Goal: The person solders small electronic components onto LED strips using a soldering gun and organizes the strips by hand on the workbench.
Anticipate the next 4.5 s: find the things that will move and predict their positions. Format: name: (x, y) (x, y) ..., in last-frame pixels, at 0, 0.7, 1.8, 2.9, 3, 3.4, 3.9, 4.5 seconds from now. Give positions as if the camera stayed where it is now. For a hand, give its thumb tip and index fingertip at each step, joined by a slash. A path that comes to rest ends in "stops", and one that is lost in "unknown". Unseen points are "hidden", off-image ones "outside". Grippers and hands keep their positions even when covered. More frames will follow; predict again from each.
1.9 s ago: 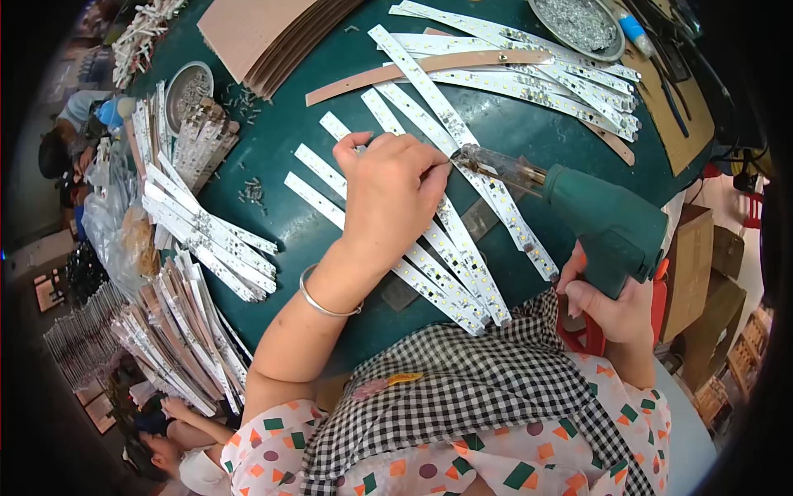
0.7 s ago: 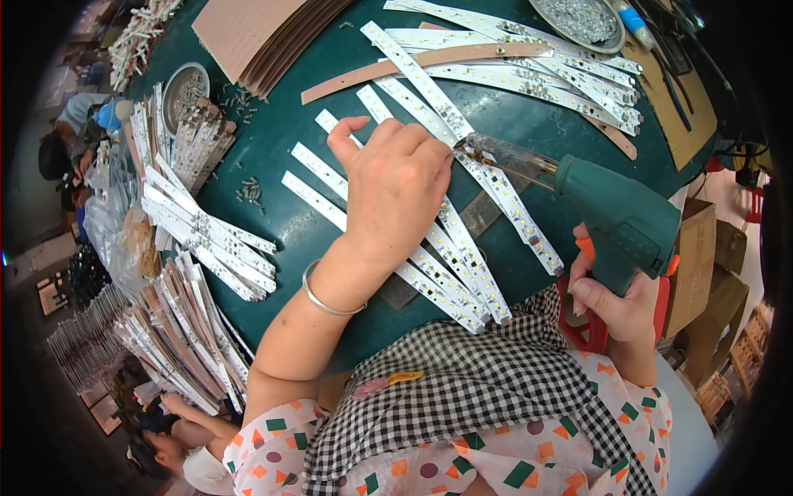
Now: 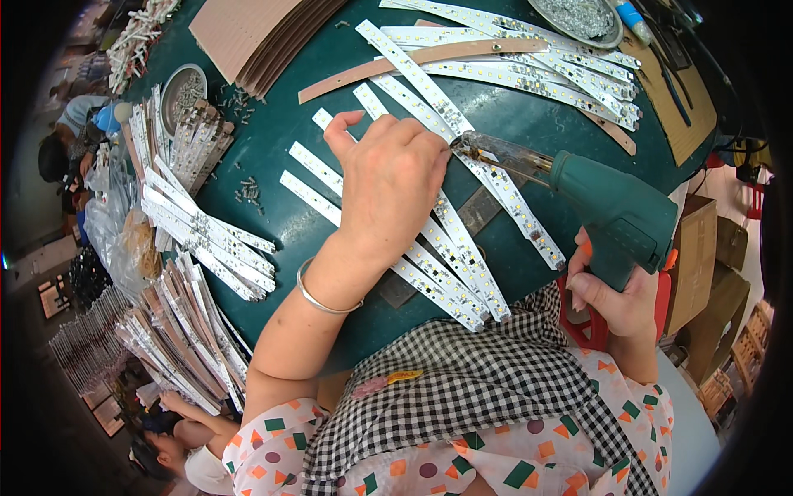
green soldering gun: (600, 198) (612, 194) (631, 187) (626, 195) (625, 195) (625, 197) (609, 203) (601, 202)
right hand: (572, 282)/(580, 227) (582, 276)/(592, 212) (590, 277)/(608, 197) (584, 284)/(601, 206) (582, 284)/(600, 205) (582, 283)/(599, 207) (574, 291)/(587, 222) (570, 280)/(577, 237)

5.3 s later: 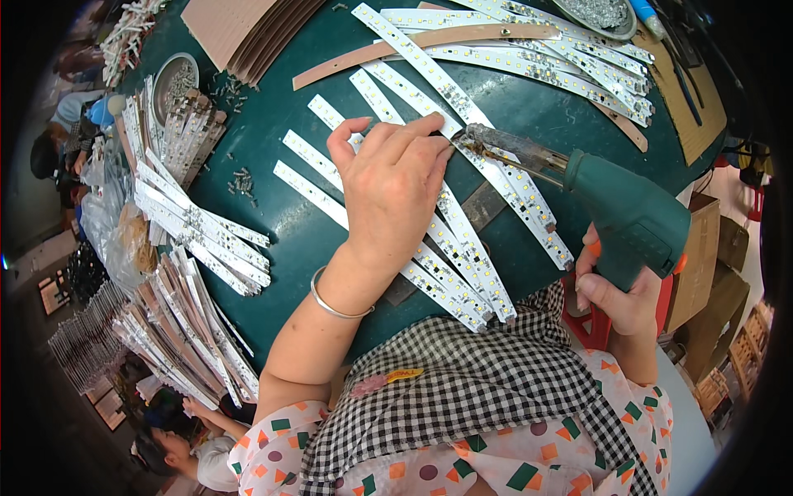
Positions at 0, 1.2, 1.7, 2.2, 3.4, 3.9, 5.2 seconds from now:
right hand: (579, 280)/(588, 229) (583, 281)/(592, 227) (584, 282)/(593, 235) (586, 283)/(594, 235) (588, 280)/(599, 219) (591, 283)/(603, 221) (596, 280)/(608, 214)

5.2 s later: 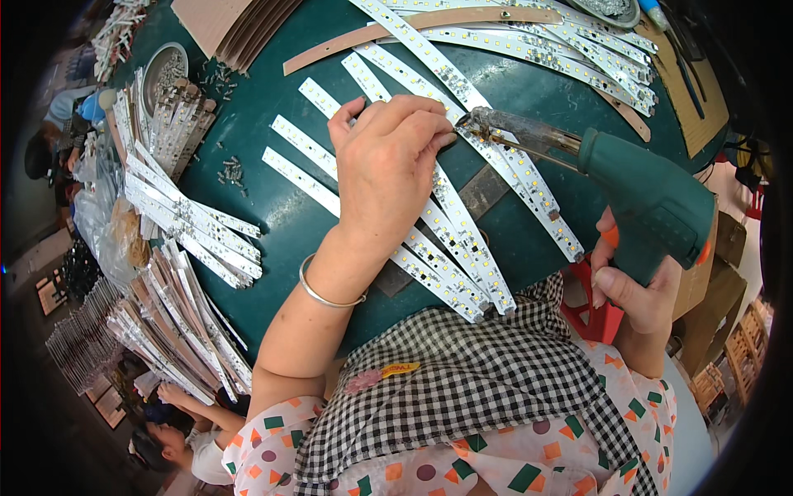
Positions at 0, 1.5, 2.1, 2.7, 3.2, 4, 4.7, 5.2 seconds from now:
green soldering gun: (632, 184) (633, 191) (652, 181) (715, 149) (718, 89) (597, 157) (626, 170) (676, 153)
white LED strip: (468, 94) (468, 94) (468, 94) (468, 94) (468, 94) (468, 94) (468, 107) (462, 119)
white LED strip: (484, 148) (484, 148) (484, 148) (484, 148) (484, 148) (473, 137) (442, 157) (456, 162)
left hand: (437, 133)/(441, 127) (441, 139)/(440, 134) (444, 139)/(439, 140) (441, 138)/(434, 137) (443, 137)/(438, 135) (418, 116)/(428, 106) (397, 127)/(417, 114) (231, 170)/(224, 179)
right hand: (599, 272)/(611, 204) (596, 283)/(607, 215) (610, 273)/(622, 202) (677, 237)/(667, 149) (675, 124)/(681, 85) (555, 215)/(594, 153) (570, 229)/(587, 218) (607, 211)/(642, 147)

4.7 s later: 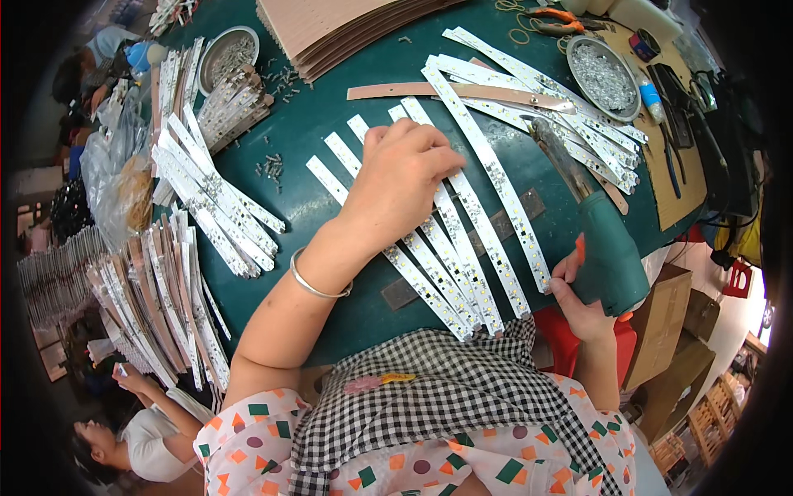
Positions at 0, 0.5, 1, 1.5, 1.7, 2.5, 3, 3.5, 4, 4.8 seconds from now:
green soldering gun: (605, 236) (648, 223) (640, 224) (587, 202) (576, 203) (620, 213) (639, 231) (637, 242) (617, 251) (628, 264)
white LED strip: (493, 167) (487, 176) (487, 176) (487, 176) (487, 176) (487, 176) (485, 192) (495, 196) stops
small electronic component: hidden (278, 164) (371, 194) (522, 252) (521, 256) (484, 194) (471, 178) (484, 184) stops
left hand: (432, 170)/(451, 163) (271, 165)/(262, 170) (285, 167)/(278, 168) (515, 257)/(509, 244) (519, 264)/(515, 248) (470, 199)/(477, 188) (461, 185)/(464, 177) (472, 189)/(475, 183) (470, 194)/(474, 184) (465, 190)/(466, 188)
right hand: (552, 279)/(568, 271) (585, 267)/(621, 218) (572, 269)/(609, 213) (533, 265)/(549, 219) (526, 264)/(530, 241) (551, 263)/(583, 207) (579, 280)/(610, 225) (582, 298)/(607, 239) (571, 293)/(582, 258) (578, 312)/(601, 251)

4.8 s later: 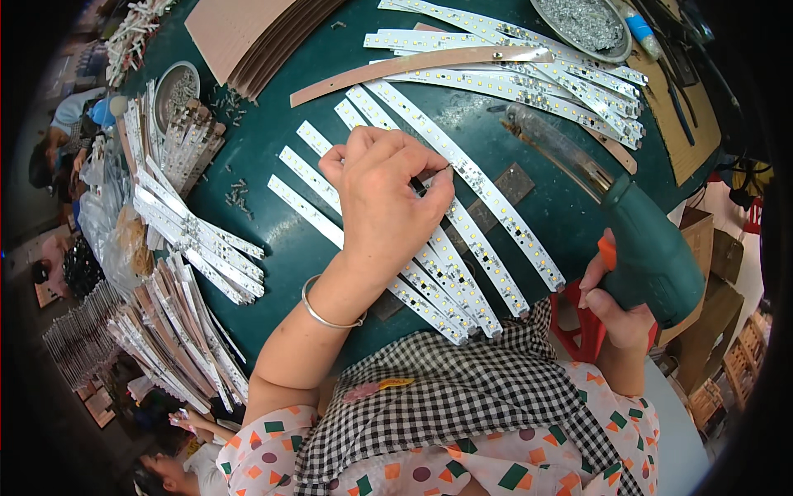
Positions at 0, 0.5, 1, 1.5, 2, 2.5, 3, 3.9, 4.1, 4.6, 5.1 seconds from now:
green soldering gun: (641, 236) (622, 227) (621, 219) (622, 221) (622, 222) (624, 221) (625, 219) (627, 215) (647, 203) (627, 211) (660, 182)
right hand: (585, 297)/(607, 222) (584, 303)/(595, 240) (587, 297)/(598, 233) (589, 298)/(600, 235) (588, 300)/(595, 239) (589, 299)/(600, 236) (589, 301)/(599, 240) (591, 298)/(601, 234) (608, 290)/(617, 222) (595, 290)/(603, 238) (634, 276)/(623, 196)

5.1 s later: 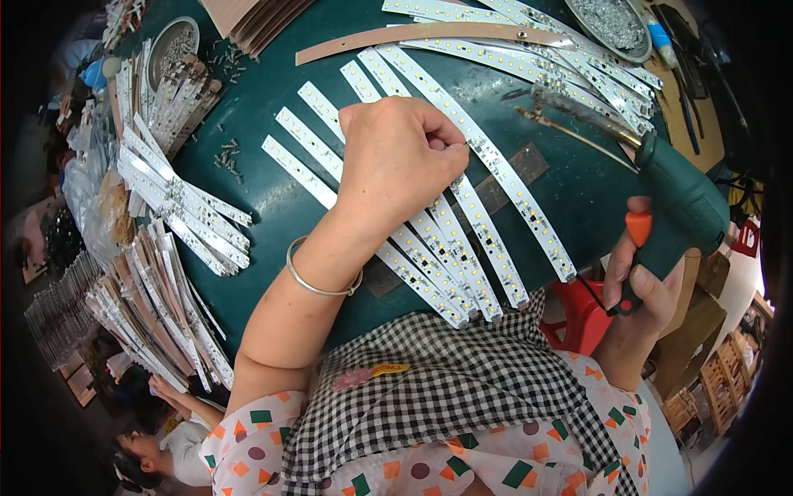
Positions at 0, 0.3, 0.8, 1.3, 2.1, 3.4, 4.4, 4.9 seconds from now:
green soldering gun: (673, 184) (705, 152) (681, 95) (671, 104) stops
white LED strip: (488, 153) (488, 153) (488, 153) (488, 153) (456, 164) (436, 168) (184, 176) (198, 168)
white LED strip: (460, 182) (460, 182) (460, 182) (460, 182) (460, 182) (450, 184) (180, 178) (195, 166)
bunch of white LED strips: (404, 212) (404, 212) (404, 212) (404, 212) (404, 212) (390, 203) (174, 206) (183, 194)
small electronic component: (470, 145) (469, 148) (469, 144) (463, 149) (435, 159) hidden hidden hidden
left hand: (451, 152)/(445, 144) (453, 155)/(445, 146) (452, 151)/(449, 142) (439, 154)/(438, 140) (418, 316)/(432, 299) (469, 298)/(473, 294) (232, 250)/(237, 246) (232, 242)/(236, 247)
right hand: (642, 271)/(633, 193) (714, 209)/(677, 150) (688, 127)/(665, 102) (665, 179)/(687, 147) (514, 246)/(512, 214) (484, 258)/(492, 200) (222, 222)/(220, 191) (236, 215)/(232, 196)

